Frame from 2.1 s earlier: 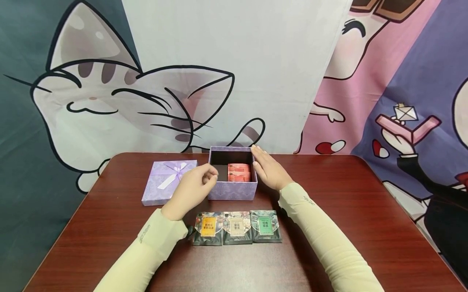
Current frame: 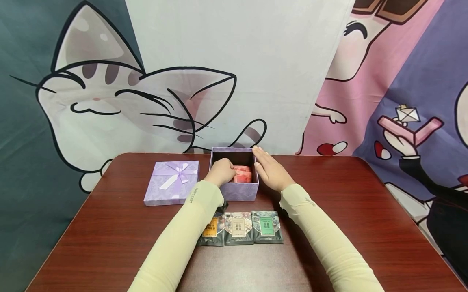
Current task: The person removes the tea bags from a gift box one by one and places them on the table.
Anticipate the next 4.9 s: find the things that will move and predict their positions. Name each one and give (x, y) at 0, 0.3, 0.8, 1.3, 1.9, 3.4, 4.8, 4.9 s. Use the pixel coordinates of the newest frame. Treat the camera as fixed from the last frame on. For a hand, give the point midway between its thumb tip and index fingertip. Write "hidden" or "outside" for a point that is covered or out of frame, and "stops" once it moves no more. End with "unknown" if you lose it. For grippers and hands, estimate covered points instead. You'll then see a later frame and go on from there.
red and black tea bag: (242, 176) (243, 176) (242, 175) (241, 171) (239, 164) (259, 228) (274, 258) (274, 258)
left hand: (231, 174) (233, 171) (235, 165) (233, 158) (226, 152) (246, 212) (257, 246) (257, 245)

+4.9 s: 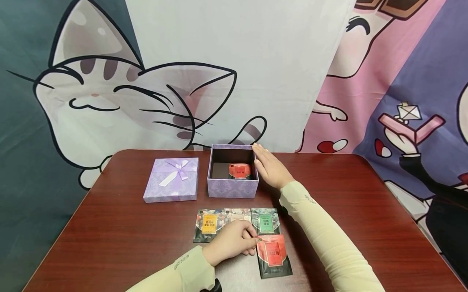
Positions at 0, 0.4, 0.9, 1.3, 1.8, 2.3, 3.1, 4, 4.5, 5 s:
red and black tea bag: (240, 174) (240, 174) (240, 174) (240, 174) (240, 174) (240, 174) (241, 173) (241, 170) (242, 163) (242, 158)
left hand: (256, 243) (258, 237) (252, 210) (240, 173) (236, 162) (233, 159) (235, 167) (236, 165) (232, 158) (230, 152)

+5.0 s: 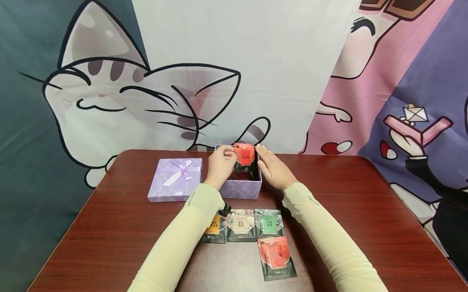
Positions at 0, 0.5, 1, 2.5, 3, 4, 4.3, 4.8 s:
red and black tea bag: (245, 159) (243, 153) (243, 156) (244, 234) (244, 249) (246, 259) stops
left hand: (234, 153) (231, 149) (229, 154) (231, 229) (233, 242) (228, 258) (233, 250) (235, 214)

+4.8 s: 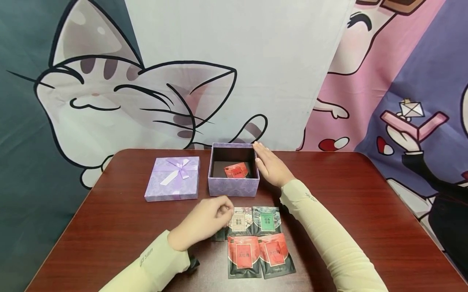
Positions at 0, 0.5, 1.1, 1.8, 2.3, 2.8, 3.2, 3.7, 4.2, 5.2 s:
red and black tea bag: (237, 172) (237, 172) (237, 172) (240, 172) (240, 172) (240, 171) (240, 170) (241, 168) (241, 165) (241, 154)
left hand: (232, 213) (232, 166) (233, 165) (235, 167) (235, 164) (235, 162) (236, 166) (235, 171) (235, 167) (232, 152)

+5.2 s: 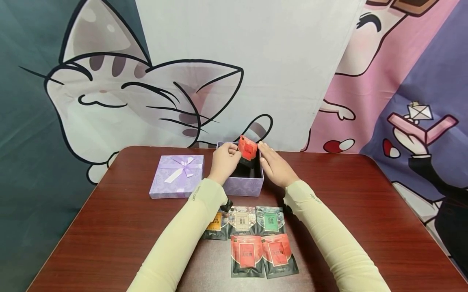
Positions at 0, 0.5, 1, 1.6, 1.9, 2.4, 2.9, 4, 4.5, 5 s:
red and black tea bag: (246, 153) (244, 143) (240, 146) (235, 168) (234, 181) (230, 198) (221, 211) (217, 248) (217, 254) (215, 255)
left hand: (237, 151) (232, 145) (227, 152) (222, 178) (219, 191) (214, 207) (205, 218) (200, 249) (200, 256) (198, 261)

